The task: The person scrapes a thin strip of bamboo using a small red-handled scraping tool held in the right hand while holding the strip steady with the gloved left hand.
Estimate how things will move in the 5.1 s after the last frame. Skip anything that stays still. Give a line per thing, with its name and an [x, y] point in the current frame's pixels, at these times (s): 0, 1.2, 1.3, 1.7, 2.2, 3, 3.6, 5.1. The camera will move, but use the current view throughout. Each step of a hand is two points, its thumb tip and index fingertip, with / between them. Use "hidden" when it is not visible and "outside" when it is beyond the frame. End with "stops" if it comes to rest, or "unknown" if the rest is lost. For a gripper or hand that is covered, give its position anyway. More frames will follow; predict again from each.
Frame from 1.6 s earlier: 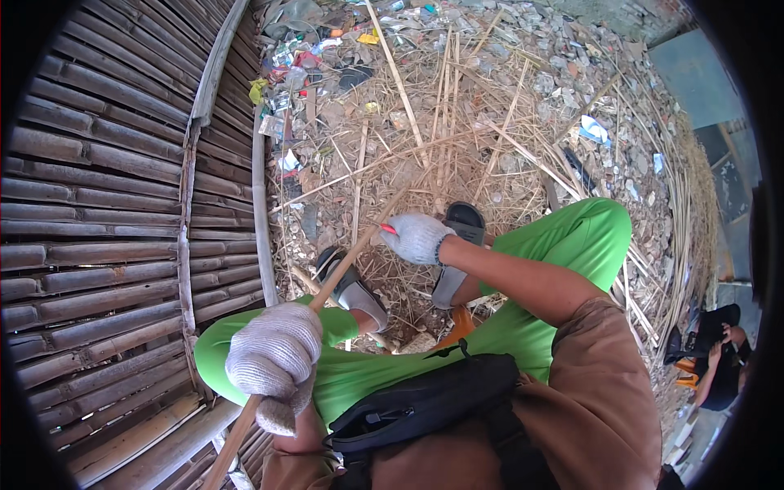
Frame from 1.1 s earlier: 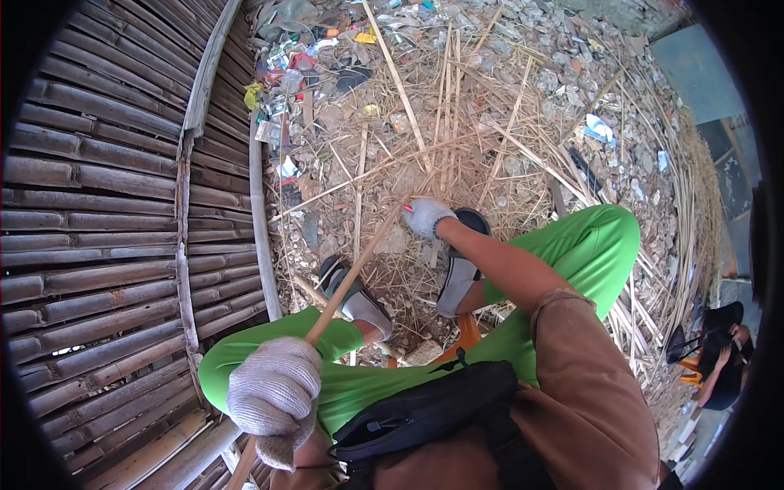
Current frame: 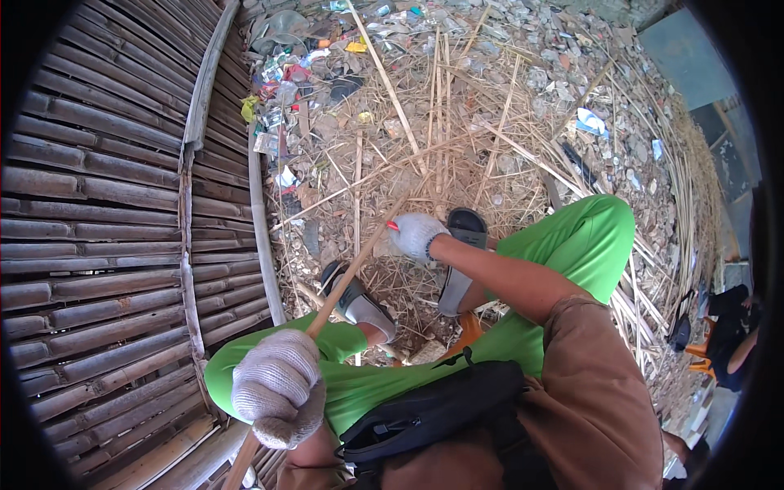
thin bamboo strip: [328, 306] [311, 293] [307, 296] [313, 292] [318, 294] [309, 289] [319, 285] [286, 295]
red-handled scraping knife: [392, 225] [389, 227] [390, 224] [410, 210] [394, 221] [394, 231] [407, 209] [364, 224]
left hand: [276, 445]/[296, 411] [203, 398]/[250, 392] [202, 396]/[248, 391] [202, 402]/[252, 394] [202, 395]/[252, 390] [185, 380]/[234, 375] [178, 363]/[239, 360] [170, 350]/[219, 349]
right hand: [389, 232]/[399, 235] [386, 231]/[398, 238] [386, 228]/[398, 234] [406, 214]/[415, 220] [391, 226]/[401, 231] [395, 243]/[402, 241] [398, 214]/[404, 218] [366, 231]/[374, 226]

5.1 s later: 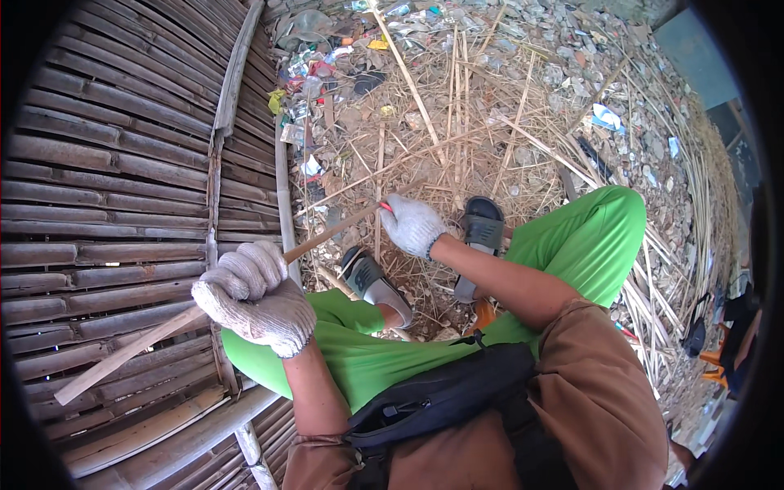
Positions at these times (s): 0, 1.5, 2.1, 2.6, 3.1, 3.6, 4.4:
thin bamboo strip: [306, 246] [314, 264] [311, 257] [308, 254] [313, 255] [317, 248] [320, 241]
red-handled scraping knife: [385, 206] [341, 274] [372, 234] [361, 239] [379, 227] [403, 200] hidden
left hand: [192, 290]/[238, 293] [222, 320]/[270, 323] [207, 315]/[255, 318] [200, 317]/[249, 321] [202, 316]/[250, 322] [197, 307]/[245, 316] [192, 307]/[245, 303]
right hand: [386, 211]/[394, 208] [342, 288]/[354, 274] [372, 243]/[381, 237] [363, 248]/[372, 238] [378, 234]/[385, 228] [401, 207]/[409, 207] [442, 191]/[449, 192]

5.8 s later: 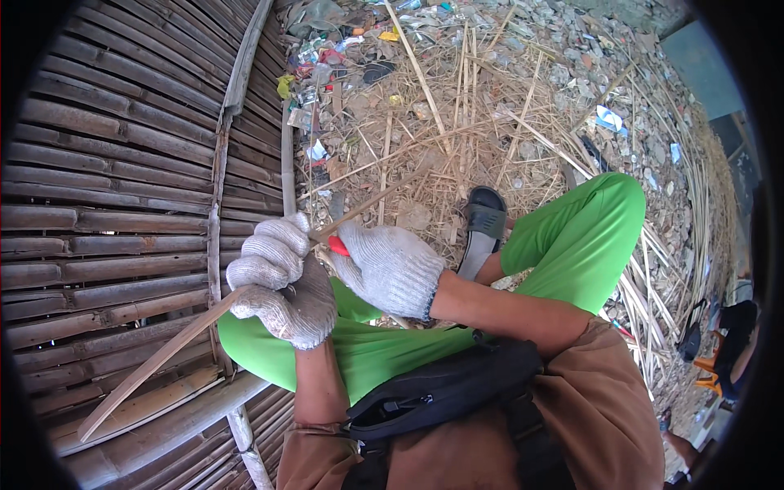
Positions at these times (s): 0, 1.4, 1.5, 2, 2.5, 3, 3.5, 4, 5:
thin bamboo strip: [316, 236] [312, 230] [307, 233] [295, 228] [287, 230] [294, 222] [315, 218] [322, 239] [308, 279]
red-handled scraping knife: [337, 245] [356, 229] [365, 219] [345, 232] [379, 206] [415, 179] [445, 180] [458, 164] [396, 208]
left hand: [241, 314]/[285, 279] [227, 318]/[274, 288] [226, 316]/[268, 288] [201, 305]/[246, 281] [197, 300]/[238, 286] [198, 301]/[242, 285] [200, 290]/[251, 283] [203, 304]/[184, 244] [183, 380]/[247, 338]
right hand: [338, 254]/[357, 237] [355, 240]/[367, 228] [363, 228]/[375, 222] [345, 244]/[356, 232] [377, 211]/[388, 211] [413, 184]/[421, 187] [443, 186]/[451, 188] [457, 173]/[462, 178] [396, 218]/[405, 209]

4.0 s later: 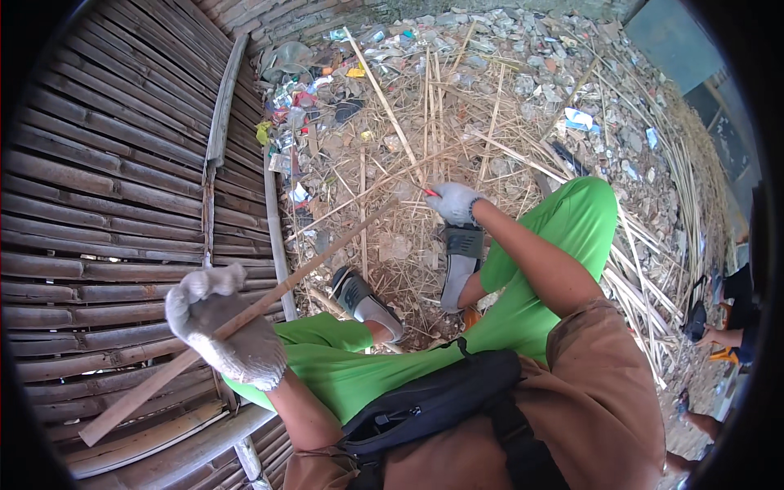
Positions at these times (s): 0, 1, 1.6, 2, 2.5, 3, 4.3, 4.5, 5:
thin bamboo strip: [289, 283] [279, 316] [282, 326] [287, 329] [309, 319] [313, 322] [334, 323] [329, 337] [335, 327]
red-handled scraping knife: [430, 192] [369, 243] [341, 304] [346, 307] [345, 325] [390, 281] [362, 319] [422, 262] [361, 314]
left hand: [198, 340]/[180, 293] [185, 400]/[235, 366] [212, 396]/[262, 391] [225, 409]/[273, 395] [256, 440]/[296, 409] [247, 428]/[291, 406] [292, 440]/[317, 417] [282, 446]/[312, 421] [289, 442]/[318, 418]
right hand: [429, 202]/[436, 204] [369, 253]/[379, 244] [347, 318]/[356, 297] [349, 320]/[351, 297] [355, 336]/[361, 315] [394, 296]/[407, 284] [369, 323]/[382, 306] [414, 270]/[428, 272] [364, 332]/[376, 313]

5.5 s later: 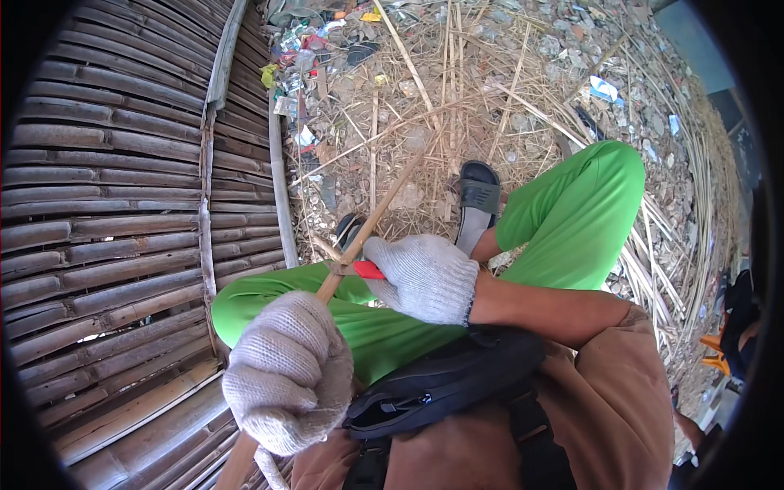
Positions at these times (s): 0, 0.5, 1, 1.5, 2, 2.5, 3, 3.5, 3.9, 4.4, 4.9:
thin bamboo strip: [331, 283] [321, 315] [339, 307] [372, 289] [362, 287] [332, 306] [335, 327] [348, 279] [340, 293] [340, 264] [348, 259]
red-handled scraping knife: [365, 269] [382, 246] [359, 257] [372, 279] [373, 261] [355, 269] [352, 255] [362, 262] [414, 206] [359, 261] [405, 224]
left hand: [260, 421]/[306, 393] [256, 400]/[293, 383] [286, 427]/[314, 400] [302, 416]/[336, 393] [256, 403]/[315, 389] [221, 381]/[282, 374] [234, 357]/[301, 352] [213, 358]/[287, 362] [203, 378]/[281, 382] [196, 355]/[275, 360] [210, 356]/[289, 366]
right hand: [373, 278]/[382, 255] [385, 255]/[398, 244] [378, 258]/[392, 246] [377, 288]/[391, 268] [381, 268]/[395, 252] [364, 283]/[375, 259] [366, 269]/[377, 248] [363, 268]/[375, 247] [401, 232]/[413, 228] [367, 270]/[378, 252] [403, 242]/[416, 234]

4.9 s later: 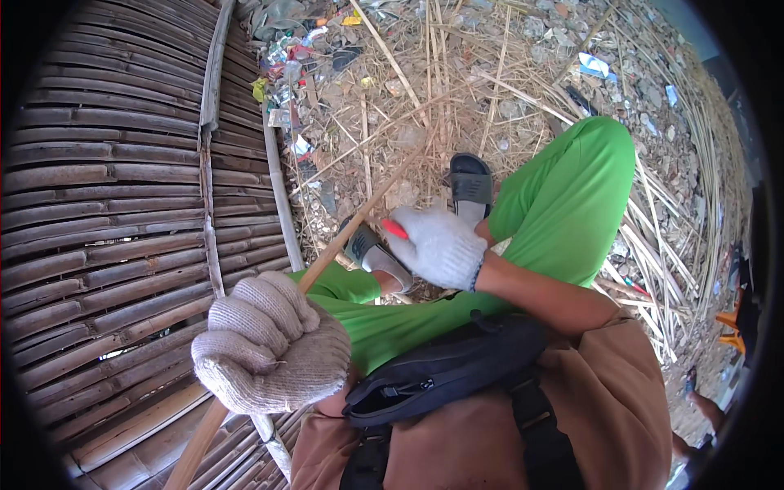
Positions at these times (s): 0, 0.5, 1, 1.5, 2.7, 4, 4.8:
thin bamboo strip: [311, 273] [332, 278] [315, 280] [345, 285] [359, 295] [325, 311] [319, 252]
red-handled scraping knife: [393, 228] [433, 201] [389, 252] [366, 269] [415, 222] [419, 210] [381, 182]
left hand: [202, 356]/[267, 365] [212, 368]/[281, 371] [247, 408]/[292, 382] [326, 422]/[323, 390] [358, 461]/[350, 415] [269, 410]/[302, 394] [263, 319]/[292, 289]
right hand: [391, 246]/[406, 237] [415, 218]/[428, 217] [387, 271]/[401, 256] [375, 283]/[386, 263] [413, 230]/[426, 225] [408, 234]/[421, 232] [357, 202]/[370, 197]

